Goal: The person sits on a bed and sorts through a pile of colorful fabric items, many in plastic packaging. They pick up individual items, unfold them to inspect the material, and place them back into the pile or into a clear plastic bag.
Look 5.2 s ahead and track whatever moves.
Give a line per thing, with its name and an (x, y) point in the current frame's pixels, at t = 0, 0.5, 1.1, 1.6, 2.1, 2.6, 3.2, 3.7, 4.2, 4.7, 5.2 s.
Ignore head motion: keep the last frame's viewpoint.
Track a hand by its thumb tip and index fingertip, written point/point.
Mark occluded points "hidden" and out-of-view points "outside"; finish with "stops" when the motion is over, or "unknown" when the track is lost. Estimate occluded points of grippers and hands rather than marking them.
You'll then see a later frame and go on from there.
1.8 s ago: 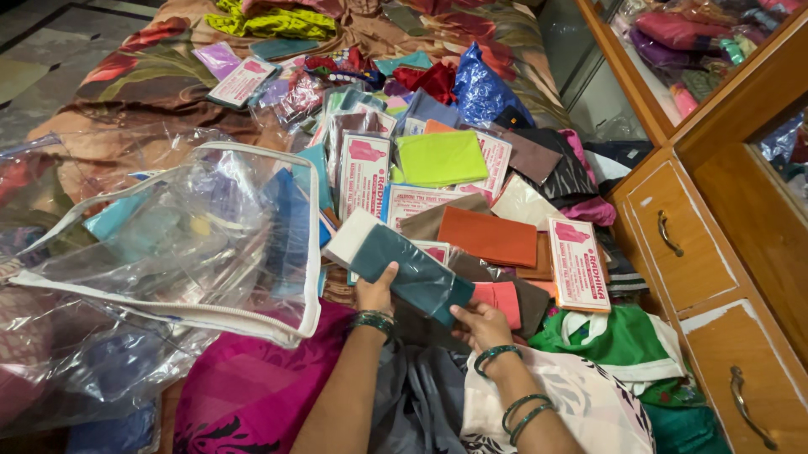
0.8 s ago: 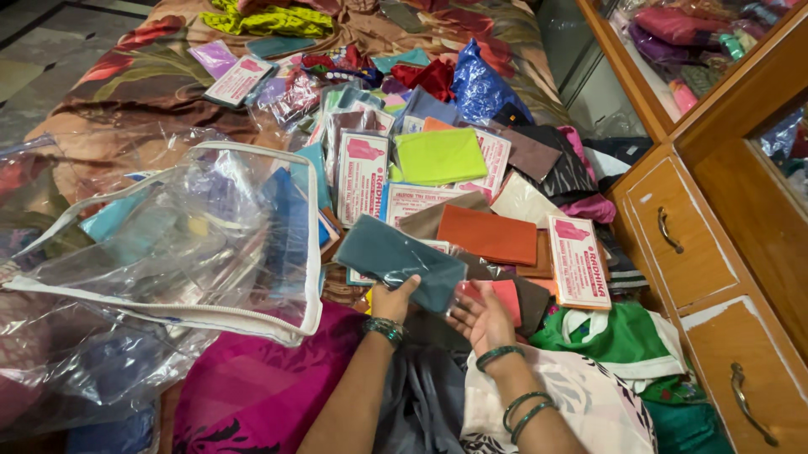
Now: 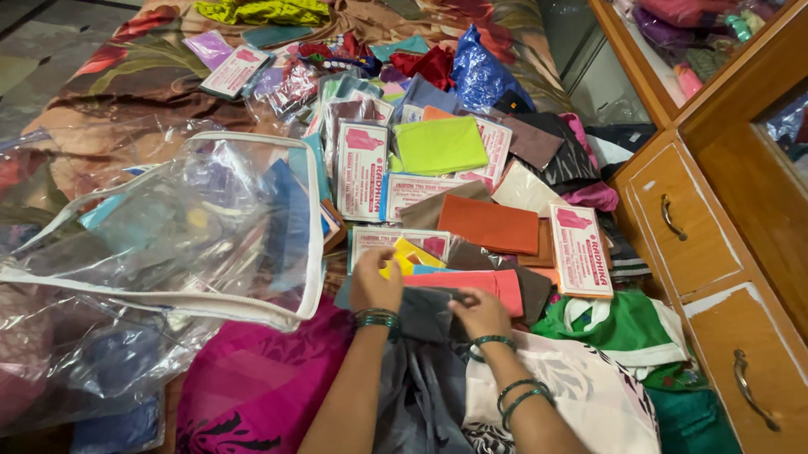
teal fabric in plastic packet: (414, 310) (361, 284) (336, 280) stops
dark olive folded fabric: (438, 317) (444, 314) (470, 261) (409, 261) (423, 259) (427, 261) (421, 260) (428, 263) (437, 267) (536, 264) (432, 294)
small clear plastic sleeve: (438, 317) (444, 314) (470, 261) (413, 262) (428, 260) (431, 262) (426, 262) (434, 265) (438, 268) (390, 262) (373, 280)
left hand: (395, 260)/(390, 250) (406, 315)/(405, 272) (408, 278)/(394, 244) (384, 254)/(380, 248) (393, 253)/(390, 245) (398, 252)/(396, 242) (392, 250)/(389, 241) (394, 252)/(394, 242) (379, 251)/(387, 245) (334, 265)/(343, 259) (349, 272)/(333, 265)
right hand: (451, 307)/(463, 294) (460, 314)/(485, 290) (499, 275)/(499, 272) (479, 285)/(477, 278) (478, 286)/(476, 282) (477, 290)/(474, 289) (476, 293)/(477, 284) (472, 287)/(475, 290) (487, 280)/(484, 281) (570, 296)/(568, 289) (482, 287)/(484, 281)

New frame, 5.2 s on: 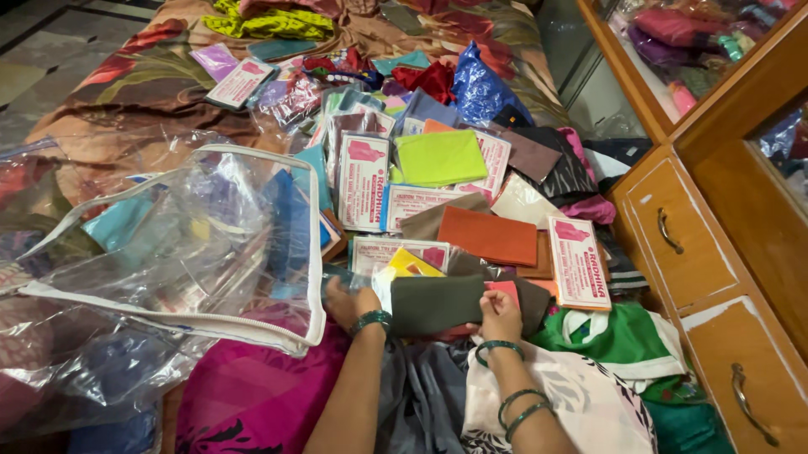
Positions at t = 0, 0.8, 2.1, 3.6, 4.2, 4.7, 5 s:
dark olive folded fabric: (436, 304) (412, 304) (416, 300) stops
left hand: (353, 281)/(336, 274) (433, 295)/(428, 296) (455, 302)/(439, 295) (431, 334)/(413, 284) (436, 346)/(414, 289) (427, 347)/(415, 289) (424, 348)/(414, 288)
right hand: (484, 297)/(486, 292) (460, 306)/(450, 299) (467, 302)/(457, 294) (485, 309)/(495, 294) (463, 308)/(480, 296) (455, 301)/(472, 292) (458, 299)/(472, 287)

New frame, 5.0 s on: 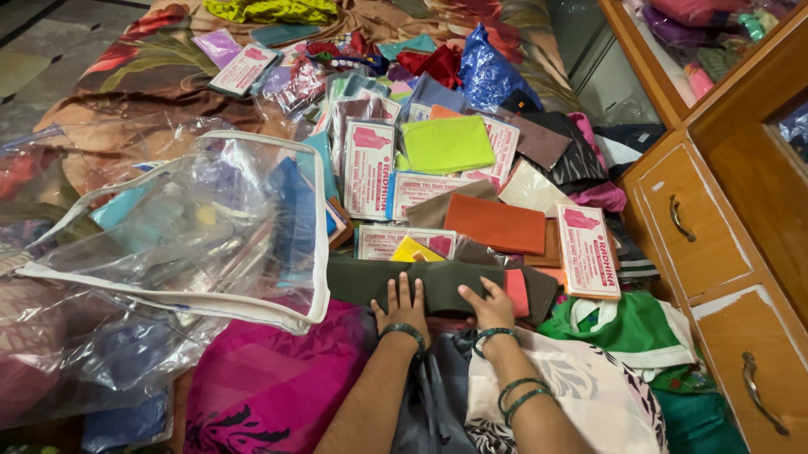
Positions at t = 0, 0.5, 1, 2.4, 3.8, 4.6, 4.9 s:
left hand: (427, 337)/(416, 277) (420, 327)/(424, 278) (428, 340)/(424, 279) (428, 330)/(438, 278) stops
right hand: (461, 287)/(475, 276) (472, 275)/(479, 279) (479, 279)/(488, 283) (471, 283)/(487, 269) (488, 276)/(494, 275) (470, 293)/(477, 270) (469, 290)/(488, 269)

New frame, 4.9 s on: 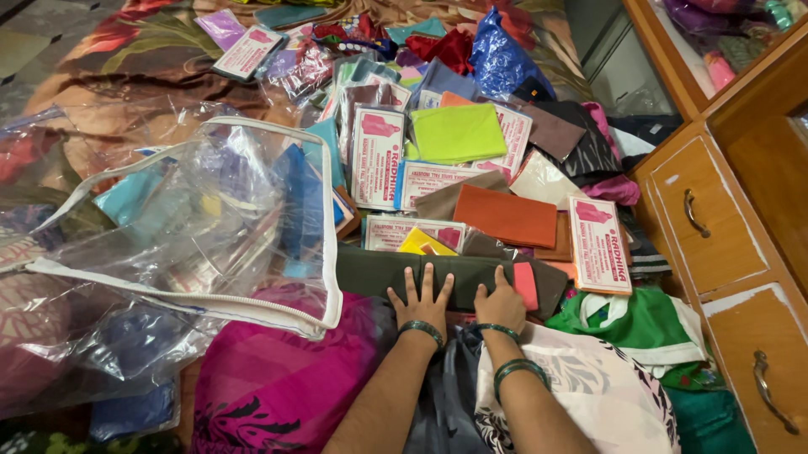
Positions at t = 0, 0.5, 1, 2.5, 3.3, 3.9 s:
left hand: (442, 328)/(450, 274) (444, 324)/(450, 275) (441, 320)/(453, 277) (439, 319)/(445, 273) (452, 324)/(452, 275) (388, 277)/(339, 267)
right hand: (480, 286)/(499, 265) (484, 277)/(498, 266) (491, 270)/(504, 264) (490, 272)/(487, 265) (473, 283)/(491, 265) (477, 289)/(502, 259)

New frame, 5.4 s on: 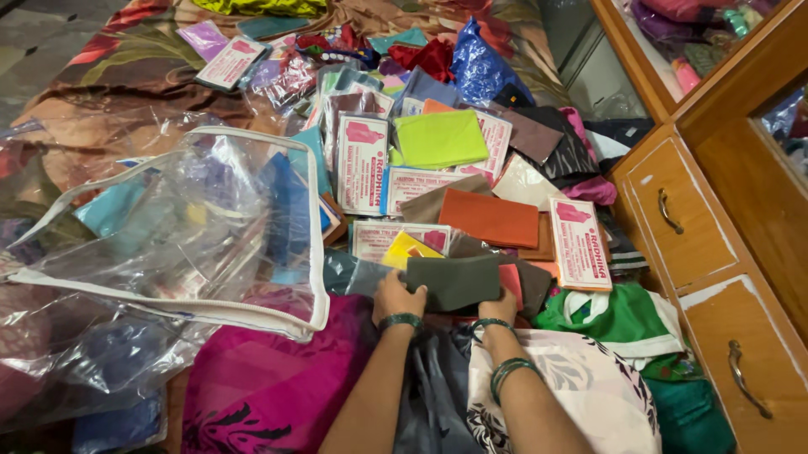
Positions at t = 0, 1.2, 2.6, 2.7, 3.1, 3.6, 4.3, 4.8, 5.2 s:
dark olive folded fabric: (453, 281) (469, 280) (478, 271) (476, 278) (472, 289) (472, 294) (476, 265) (454, 273) (434, 263)
small clear plastic sleeve: (370, 277) (370, 277) (386, 267) (385, 264) (384, 268) (389, 258) (427, 227) (412, 248) (412, 251)
left hand: (424, 289)/(402, 271) (425, 271)/(425, 255) (421, 275)/(416, 275) (420, 273)/(415, 273) (426, 274)/(422, 274) (434, 272)/(429, 271) (439, 263)/(431, 253) (437, 270)/(433, 267) (429, 263)/(420, 270)
right hand: (486, 282)/(486, 283) (510, 278)/(501, 268) (512, 281)/(503, 268) (508, 287)/(495, 275) (501, 297)/(484, 285) (503, 302)/(479, 290) (495, 277)/(496, 273) (474, 283)/(473, 281) (473, 291)/(473, 289)

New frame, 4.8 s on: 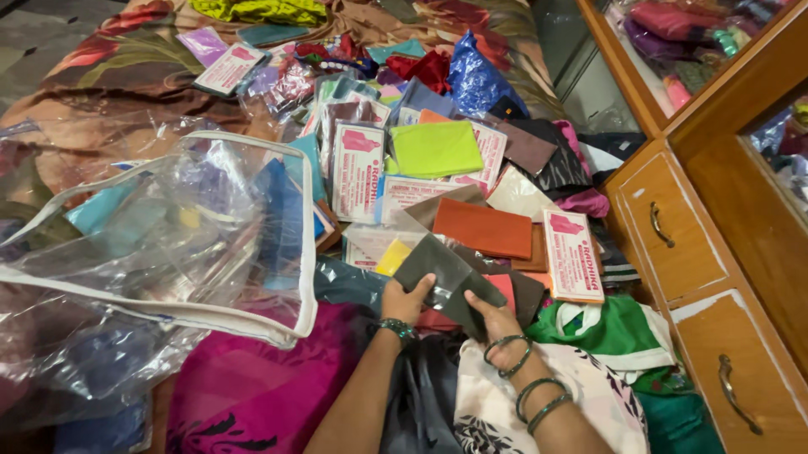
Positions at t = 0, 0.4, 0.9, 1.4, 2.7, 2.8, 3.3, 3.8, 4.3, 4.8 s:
teal fabric in plastic packet: (347, 282) (347, 282) (347, 282) (347, 282) (347, 282) (347, 282) (392, 282) (388, 242) (456, 267) (453, 269)
dark olive folded fabric: (448, 281) (428, 271) (431, 277) (414, 274) (391, 290) (393, 292) (479, 255) (485, 255) (429, 319) (443, 288)
small clear plastic sleeve: (407, 256) (407, 258) (412, 267) (411, 273) (393, 290) (395, 292) (482, 257) (487, 257) (432, 320) (442, 289)
left hand: (431, 278)/(427, 275) (424, 271)/(414, 278) (445, 282)/(399, 249) (454, 299)/(447, 296) (437, 327)/(417, 281) (431, 328)/(417, 289) (360, 293)/(366, 262) (368, 243)/(361, 230) (428, 289)/(431, 286) (422, 272)/(434, 230)
right hand: (467, 292)/(467, 290) (466, 300)/(467, 297) (468, 297)/(467, 293) (460, 297)/(459, 295) (445, 307)/(446, 292) (444, 313)/(451, 293) (507, 277)/(506, 271) (521, 281)/(523, 269) (469, 292)/(474, 275) (452, 296)/(456, 286)

